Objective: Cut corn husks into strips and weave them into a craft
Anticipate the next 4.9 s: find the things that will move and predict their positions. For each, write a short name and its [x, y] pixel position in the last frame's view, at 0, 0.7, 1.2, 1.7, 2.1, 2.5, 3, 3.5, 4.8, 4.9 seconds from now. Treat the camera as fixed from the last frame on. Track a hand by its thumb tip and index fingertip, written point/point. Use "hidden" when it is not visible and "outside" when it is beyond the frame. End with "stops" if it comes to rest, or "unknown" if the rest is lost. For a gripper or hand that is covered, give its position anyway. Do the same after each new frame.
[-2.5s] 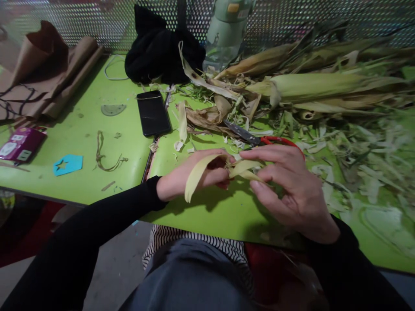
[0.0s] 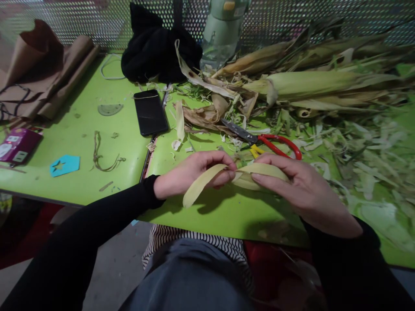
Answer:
woven pale green corn husk strips: [237, 173] [237, 170] [232, 173] [235, 171] [238, 186] [238, 186] [230, 184] [236, 182] [242, 184] [243, 183]
left hand: [240, 177]/[235, 176] [243, 187]/[240, 174] [239, 179]/[239, 175] [244, 193]/[238, 188] [245, 202]/[234, 203] [248, 187]/[237, 191] [234, 187]/[235, 185] [233, 179]/[238, 177] [242, 185]/[247, 181] [243, 184]/[247, 181]
right hand: [247, 171]/[249, 176] [255, 171]/[232, 179] [236, 169]/[232, 164] [233, 167]/[238, 167] [237, 170]/[229, 169] [244, 173]/[231, 174] [238, 178]/[228, 182] [249, 179]/[246, 186] [248, 179]/[261, 198] [247, 176]/[262, 196]

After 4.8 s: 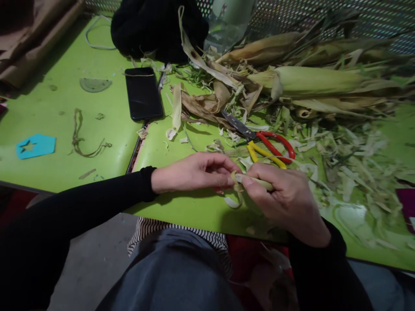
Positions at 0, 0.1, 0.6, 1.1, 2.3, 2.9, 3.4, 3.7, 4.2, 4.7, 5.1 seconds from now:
woven pale green corn husk strips: [237, 180] [238, 179] [235, 173] [237, 173] [238, 167] [246, 164] [245, 166] [243, 161] [246, 162] [237, 171] [230, 158]
left hand: [237, 181]/[243, 177] [239, 181]/[243, 178] [228, 175]/[236, 169] [234, 177]/[241, 168] [238, 168]/[235, 162] [240, 168]/[240, 161] [239, 172]/[241, 158] [230, 157]/[232, 148] [225, 150]/[234, 149] [235, 181]/[245, 155] [242, 144]/[216, 159]
right hand: [244, 175]/[255, 196] [244, 172]/[256, 194] [244, 165]/[237, 169] [242, 166]/[239, 172] [244, 159]/[244, 163] [257, 156]/[261, 158] [261, 155]/[240, 149] [258, 152]/[240, 144] [236, 170]/[234, 164] [231, 180]/[221, 175] [238, 164]/[226, 163]

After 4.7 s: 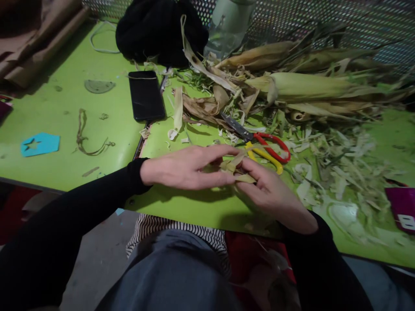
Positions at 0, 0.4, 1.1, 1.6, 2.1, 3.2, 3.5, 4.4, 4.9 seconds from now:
woven pale green corn husk strips: [236, 169] [230, 157] [229, 157] [229, 158] [230, 168] [238, 162] [237, 155] [243, 172] [243, 170]
left hand: [235, 178]/[243, 154] [241, 143]/[217, 158] [229, 151]/[229, 158] [226, 169]/[233, 161] [224, 177]/[231, 176] [246, 161]/[238, 163] [238, 156]/[241, 152] [235, 165]/[227, 175] [252, 171]/[230, 172]
right hand: [230, 178]/[220, 173] [237, 162]/[226, 162] [237, 162]/[232, 169] [240, 158]/[238, 165] [230, 162]/[226, 161] [246, 164]/[247, 146] [243, 163]/[238, 155] [258, 152]/[250, 164] [244, 158]/[239, 158]

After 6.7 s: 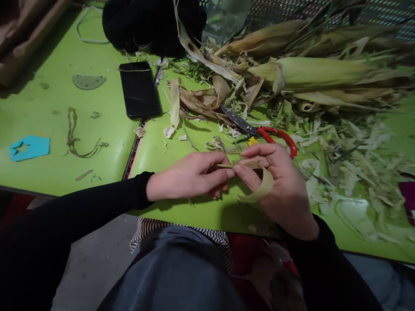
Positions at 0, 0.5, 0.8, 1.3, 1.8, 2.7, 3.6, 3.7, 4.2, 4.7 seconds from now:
woven pale green corn husk strips: [239, 166] [237, 161] [239, 167] [241, 149] [247, 130] [241, 131] [244, 133] [247, 133] [248, 144] [244, 139]
left hand: [239, 172]/[226, 180] [233, 162]/[224, 176] [239, 166]/[224, 185] [230, 157]/[220, 161] [231, 96]/[226, 100] [236, 132]/[232, 121] [244, 140]/[226, 148] [245, 139]/[227, 150] [248, 155]/[235, 159] [243, 144]/[233, 150]
right hand: [231, 163]/[242, 155] [238, 159]/[239, 162] [240, 165]/[241, 167] [242, 145]/[240, 145] [257, 115]/[258, 124] [241, 133]/[241, 136] [247, 129]/[249, 130] [251, 129]/[250, 131] [254, 129]/[253, 137] [248, 125]/[249, 142]

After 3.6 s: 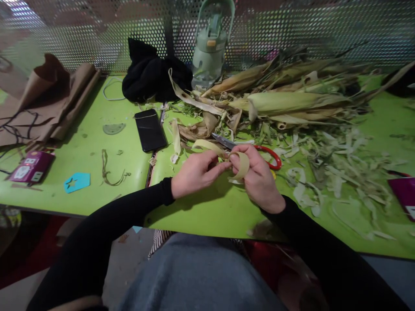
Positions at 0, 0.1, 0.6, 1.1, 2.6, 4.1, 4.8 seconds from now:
woven pale green corn husk strips: [228, 157] [229, 158] [231, 166] [229, 161] [239, 161] [226, 165] [223, 151]
left hand: [228, 162]/[218, 168] [229, 162]/[218, 171] [231, 174]/[226, 177] [228, 165]/[224, 169] [219, 168]/[216, 175] [236, 172]/[246, 155] [207, 131]/[239, 145]
right hand: [228, 156]/[231, 155] [230, 156]/[231, 156] [232, 155]/[234, 160] [229, 152]/[234, 163] [243, 144]/[239, 156] [221, 177]/[223, 183] [230, 163]/[232, 165]

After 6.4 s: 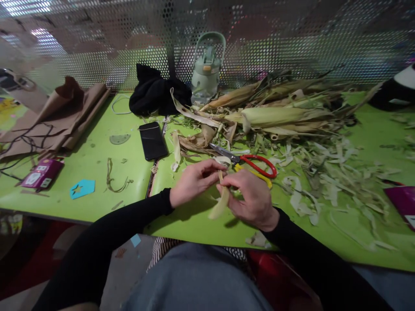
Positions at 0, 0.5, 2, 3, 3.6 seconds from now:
left hand: [224, 174]/[228, 171] [218, 166]/[218, 163] [220, 185]/[225, 182] [219, 173]/[216, 175] [225, 180]/[222, 186]
right hand: [219, 184]/[218, 185] [221, 176]/[219, 175] [229, 166]/[227, 166] [220, 178]/[222, 177] [224, 167]/[224, 169]

